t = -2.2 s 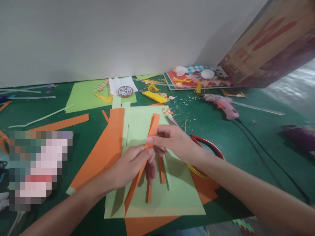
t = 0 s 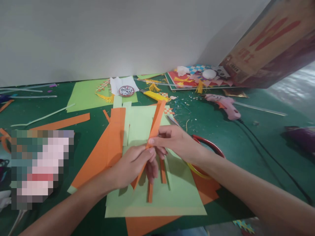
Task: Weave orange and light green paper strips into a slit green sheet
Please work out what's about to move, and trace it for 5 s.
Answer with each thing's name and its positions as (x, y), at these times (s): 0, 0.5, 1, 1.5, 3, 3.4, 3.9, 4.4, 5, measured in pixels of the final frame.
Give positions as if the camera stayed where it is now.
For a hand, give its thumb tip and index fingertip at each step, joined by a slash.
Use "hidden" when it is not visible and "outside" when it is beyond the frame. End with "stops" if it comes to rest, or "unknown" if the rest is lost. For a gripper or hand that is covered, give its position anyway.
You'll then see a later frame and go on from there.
folded orange paper strip: (151, 142) (154, 137) (155, 135) (156, 132) (160, 120) (163, 118) (164, 114) (169, 110) (171, 106)
left hand: (155, 148)/(156, 169) (155, 149)/(156, 174) (155, 150)/(155, 173) (155, 150)/(153, 170) (155, 149)/(151, 167) (154, 150)/(150, 166) (156, 152)/(155, 173) (155, 148)/(152, 164) (157, 148)/(156, 169)
right hand: (146, 140)/(159, 146) (148, 133)/(165, 142) (147, 137)/(166, 143) (145, 142)/(158, 148) (145, 142)/(155, 148) (147, 137)/(157, 144) (145, 142)/(158, 147) (145, 139)/(156, 146) (144, 141)/(161, 148)

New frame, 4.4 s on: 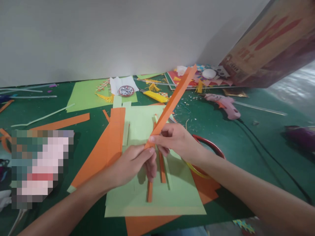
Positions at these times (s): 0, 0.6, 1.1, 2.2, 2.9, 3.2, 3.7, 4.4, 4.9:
folded orange paper strip: (169, 110) (171, 106) (174, 104) (175, 104) (173, 106) (163, 107) (169, 106) (165, 109) (162, 116)
left hand: (154, 147)/(151, 164) (156, 147)/(155, 168) (155, 147)/(156, 166) (151, 149)/(155, 165) (153, 149)/(156, 168) (149, 143)/(153, 161) (150, 144)/(150, 161) (150, 144)/(152, 160) (151, 146)/(151, 163)
right hand: (145, 139)/(156, 145) (144, 141)/(161, 147) (143, 141)/(158, 148) (145, 138)/(160, 146) (146, 137)/(162, 144) (145, 143)/(155, 147) (147, 141)/(153, 145) (148, 140)/(155, 144) (149, 129)/(161, 145)

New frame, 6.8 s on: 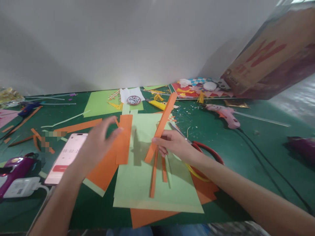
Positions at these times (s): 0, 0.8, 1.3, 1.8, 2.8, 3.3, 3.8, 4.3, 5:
folded orange paper strip: (161, 127) (160, 128) (160, 128) (162, 128) (153, 139) (147, 148) (145, 153) (144, 155) (141, 158)
left hand: (121, 128)/(115, 121) (151, 146)/(149, 161) (151, 146)/(149, 161) (152, 147)/(149, 162) (150, 145)/(147, 159) (150, 146)/(149, 159) stops
right hand: (150, 138)/(159, 146) (147, 143)/(154, 150) (144, 145)/(161, 151) (150, 139)/(166, 146) (149, 140)/(159, 145) (148, 142)/(157, 146) (148, 140)/(156, 145) (146, 144)/(158, 151) (147, 145)/(159, 152)

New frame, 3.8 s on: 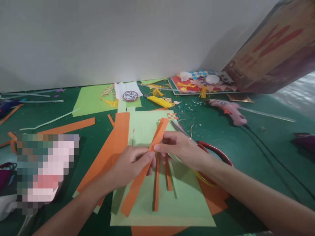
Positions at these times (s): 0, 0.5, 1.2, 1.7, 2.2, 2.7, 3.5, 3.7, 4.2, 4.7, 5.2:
folded orange paper strip: (147, 163) (146, 165) (143, 170) (140, 170) (138, 175) (137, 177) (134, 183) (132, 183) stops
right hand: (151, 147)/(160, 152) (149, 153)/(162, 159) (150, 154)/(165, 161) (151, 151)/(162, 157) (152, 147)/(159, 152) (152, 148)/(161, 152) (152, 150)/(166, 153) (151, 149)/(166, 154) (155, 146)/(160, 148) (160, 157)/(160, 159) (166, 140)/(169, 141)

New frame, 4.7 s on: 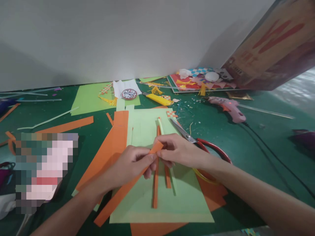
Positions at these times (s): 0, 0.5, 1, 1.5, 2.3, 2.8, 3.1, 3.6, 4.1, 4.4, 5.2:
folded orange paper strip: (130, 182) (130, 180) (165, 189) (168, 192) (168, 191) (167, 182) (159, 172) (153, 158) (145, 145) (142, 137) (116, 119)
left hand: (154, 155)/(152, 171) (152, 150)/(150, 167) (157, 150)/(150, 167) (153, 147)/(150, 158) (151, 144)/(145, 155) (149, 140)/(144, 151) (144, 134)/(139, 146) (150, 140)/(144, 152) (149, 140)/(142, 153) (150, 141)/(144, 153) (136, 130)/(135, 138)
right hand: (158, 155)/(158, 157) (165, 137)/(167, 139) (155, 148)/(160, 152) (157, 148)/(158, 151) (156, 152)/(157, 153) (157, 153)/(157, 154) (155, 154)/(157, 155) stops

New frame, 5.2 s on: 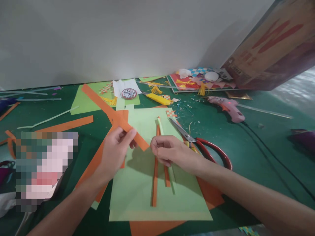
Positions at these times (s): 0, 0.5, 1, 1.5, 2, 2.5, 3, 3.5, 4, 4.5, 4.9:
folded orange paper strip: (116, 118) (145, 120) (161, 125) (152, 145) (152, 153) stops
wide light green paper strip: (131, 117) (131, 117) (131, 117) (131, 117) (130, 123) (128, 123) (135, 121) (156, 131) (152, 135) (152, 137) (151, 143)
left hand: (136, 128)/(134, 137) (153, 147)/(150, 159) (134, 131)/(136, 136) (128, 134)/(128, 126) (122, 134)/(126, 127) (121, 132)/(127, 130) (130, 127)/(134, 123) (145, 143)/(147, 140) (144, 138)/(144, 138) (146, 138)/(142, 144) (152, 145)/(145, 152)
right hand: (156, 154)/(158, 155) (154, 135)/(158, 140) (155, 131)/(164, 141) (151, 140)/(168, 151) (151, 144)/(159, 154) (153, 145)/(160, 154) (152, 144)/(161, 154) (159, 121)/(171, 138) (152, 133)/(169, 146) (152, 134)/(164, 142) (152, 144)/(153, 146)

